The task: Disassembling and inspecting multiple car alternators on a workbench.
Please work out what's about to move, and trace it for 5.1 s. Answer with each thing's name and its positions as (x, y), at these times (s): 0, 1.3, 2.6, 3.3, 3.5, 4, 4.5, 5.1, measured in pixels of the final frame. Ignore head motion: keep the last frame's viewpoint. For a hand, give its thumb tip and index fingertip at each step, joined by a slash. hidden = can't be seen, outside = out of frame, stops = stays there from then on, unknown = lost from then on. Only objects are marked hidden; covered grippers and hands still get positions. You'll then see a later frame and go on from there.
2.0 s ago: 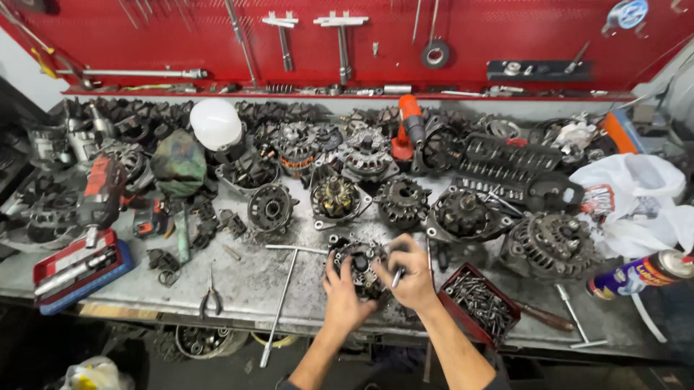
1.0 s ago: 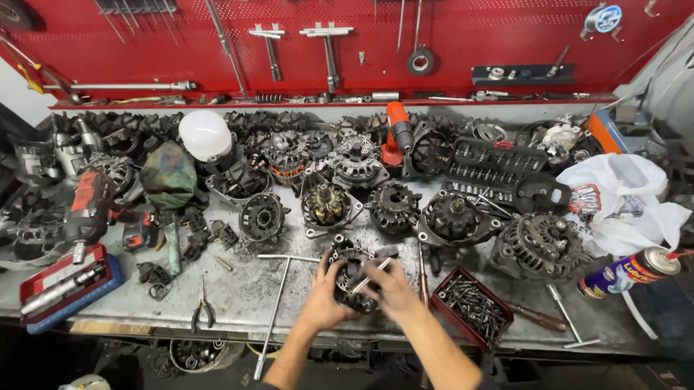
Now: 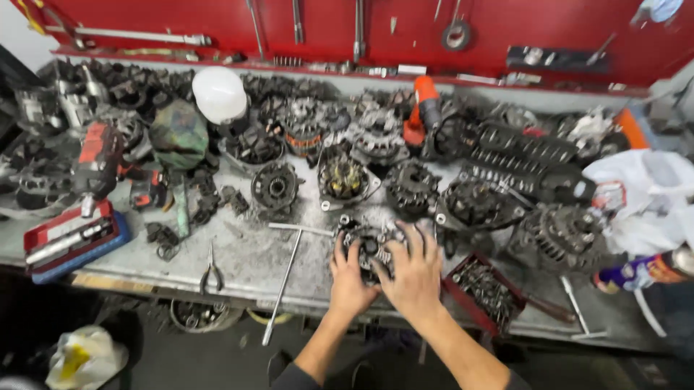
short T-handle socket wrench: hidden (390, 246) (397, 251) (414, 268) (411, 265) (400, 253) (413, 242) hidden
left hand: (383, 286)/(362, 240) (372, 288)/(367, 235) (369, 292)/(368, 239) (381, 290)/(369, 240) (376, 289)/(367, 238) (371, 290)/(369, 238) (389, 285)/(365, 239) (375, 294)/(367, 243)
right hand: (372, 258)/(386, 245) (427, 266)/(422, 257) (399, 274)/(412, 267) (384, 272)/(399, 261) (398, 257)/(394, 267) (399, 244)/(396, 243) (393, 250)/(414, 258) (389, 263)/(383, 254)

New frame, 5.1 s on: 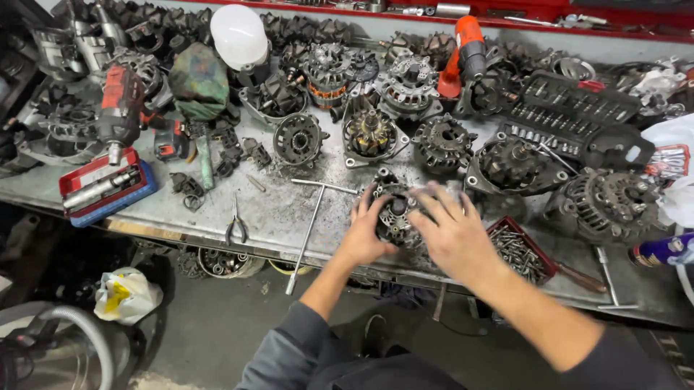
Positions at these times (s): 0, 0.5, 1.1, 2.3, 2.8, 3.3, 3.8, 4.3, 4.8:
short T-handle socket wrench: hidden hidden (419, 221) (433, 224) (425, 198) (415, 225) (433, 216) (436, 221) hidden
left hand: (397, 252)/(392, 199) (381, 249)/(393, 199) (385, 247)/(395, 196) (391, 251)/(394, 193) (395, 247)/(392, 193) (390, 245)/(394, 196) (393, 249)/(398, 195) (400, 251)/(396, 196) (391, 256)/(401, 202)
right hand: (419, 221)/(413, 211) (413, 247)/(413, 250) (430, 246)/(425, 222) (453, 241)/(449, 238) (431, 216)/(429, 203) (384, 227)/(412, 236) (448, 226)/(432, 242) (432, 200)/(427, 209) (428, 239)/(420, 231)

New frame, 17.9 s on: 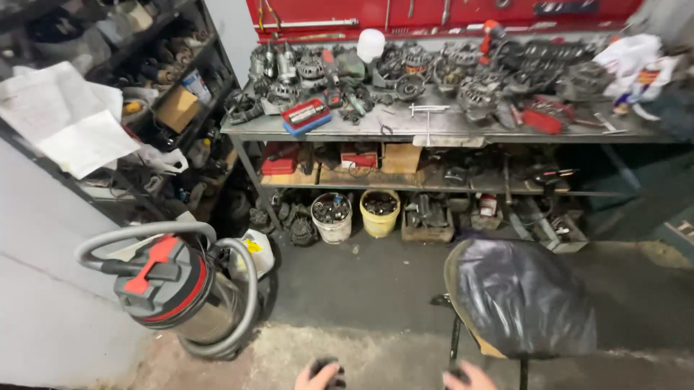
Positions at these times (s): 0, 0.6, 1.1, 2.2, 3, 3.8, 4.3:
alternator with perforated rectifier plate: (476, 102) (476, 102) (476, 102) (476, 102) (476, 102) (462, 100) (463, 98)
short T-handle socket wrench: (430, 110) (430, 110) (430, 110) (410, 99) (470, 89) (488, 88) (479, 80)
left hand: (330, 362)/(333, 360) (363, 114)/(361, 118) (392, 81)/(384, 82) (399, 112)/(398, 112) (467, 84)/(468, 88) (459, 108)/(458, 84) (461, 107)/(454, 88)
right hand: (440, 353)/(442, 347) (372, 156)/(372, 158) unknown

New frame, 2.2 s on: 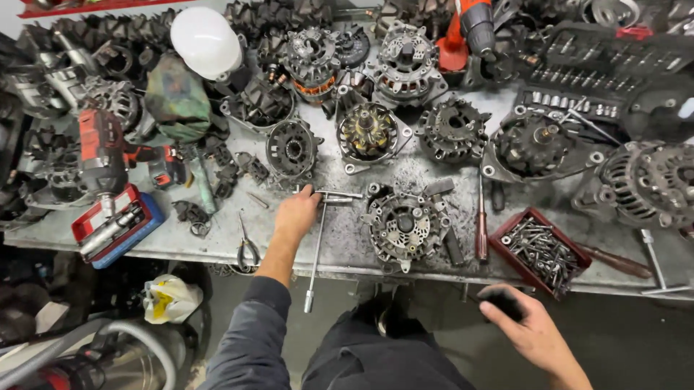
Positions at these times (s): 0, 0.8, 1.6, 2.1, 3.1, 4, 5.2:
alternator with perforated rectifier plate: (406, 226) (406, 226) (419, 237) (420, 237) (415, 234) (417, 241) (402, 249)
short T-handle socket wrench: (325, 199) (418, 280) (461, 283) (445, 250) hidden (430, 288) (408, 277)
left hand: (314, 205)/(313, 201) (408, 291)/(413, 292) (404, 280)/(412, 214) (409, 278)/(403, 217) (378, 252)/(425, 198) (373, 249)/(418, 200) (402, 284)/(406, 272)
right hand: (486, 311)/(480, 301) (448, 305)/(445, 288) (454, 272)/(474, 293) (441, 256)/(465, 245) (392, 274)/(412, 278) (424, 275)/(417, 277) (399, 280)/(410, 246)

